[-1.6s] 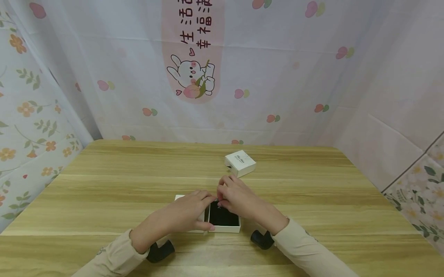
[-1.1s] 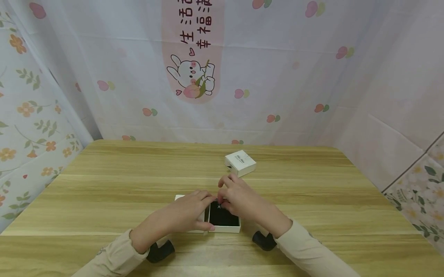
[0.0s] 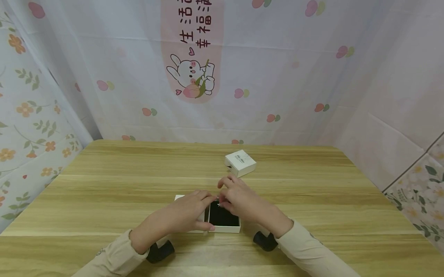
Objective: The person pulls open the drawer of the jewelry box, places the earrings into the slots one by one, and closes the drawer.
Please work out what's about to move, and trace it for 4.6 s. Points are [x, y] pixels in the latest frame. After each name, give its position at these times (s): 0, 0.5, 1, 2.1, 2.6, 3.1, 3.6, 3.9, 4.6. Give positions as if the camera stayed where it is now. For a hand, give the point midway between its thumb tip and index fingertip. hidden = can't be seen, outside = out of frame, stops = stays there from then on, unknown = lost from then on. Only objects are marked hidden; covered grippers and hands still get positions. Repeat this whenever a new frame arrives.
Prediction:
right hand: [223, 207] [223, 208] [224, 206] [225, 207] [230, 204] [255, 201] [278, 209] [287, 217] [289, 220]

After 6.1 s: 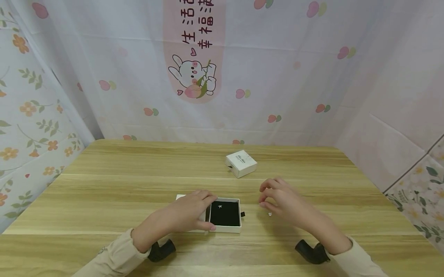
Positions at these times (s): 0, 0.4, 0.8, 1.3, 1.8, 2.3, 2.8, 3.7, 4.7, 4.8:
silver star earring: [259, 204] [240, 203] [224, 212] [218, 216] stops
right hand: [263, 206] [243, 205] [227, 213] [220, 218] [220, 218] [223, 217] stops

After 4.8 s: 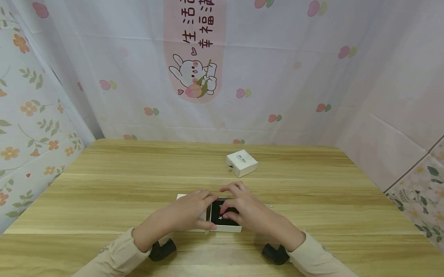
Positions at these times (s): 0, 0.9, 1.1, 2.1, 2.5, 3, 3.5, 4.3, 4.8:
right hand: [225, 218] [228, 218] [228, 219] [229, 214] [228, 206] [234, 213] stops

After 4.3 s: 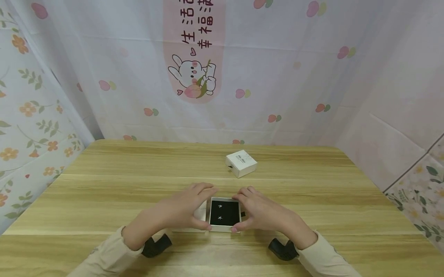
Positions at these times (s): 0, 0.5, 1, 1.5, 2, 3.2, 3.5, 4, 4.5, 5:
white jewelry box drawer with black lining: [225, 215] [225, 215] [225, 215] [225, 215] [224, 214] [221, 215] [220, 215] [218, 215] stops
left hand: [217, 209] [198, 208] [190, 215] stops

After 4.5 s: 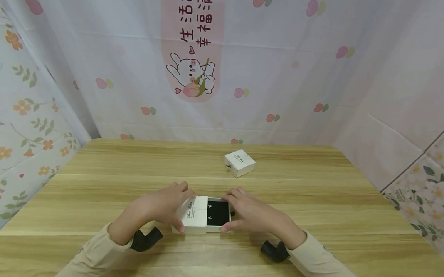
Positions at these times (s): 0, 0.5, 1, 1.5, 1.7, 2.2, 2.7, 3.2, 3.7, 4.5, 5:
left hand: [191, 216] [191, 216] [191, 216] [191, 216] [191, 216] [191, 217] [194, 215] [203, 216] stops
right hand: [223, 214] [222, 214] [220, 214] [216, 214] [212, 215] unknown

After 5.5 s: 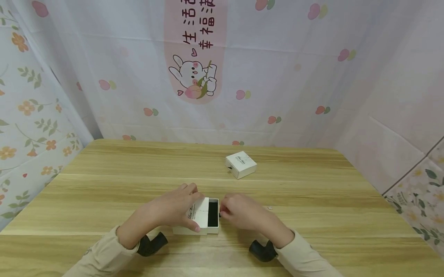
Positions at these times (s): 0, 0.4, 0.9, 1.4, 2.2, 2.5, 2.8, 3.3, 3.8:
right hand: [224, 215] [225, 215] [225, 216] [223, 216] [218, 216] stops

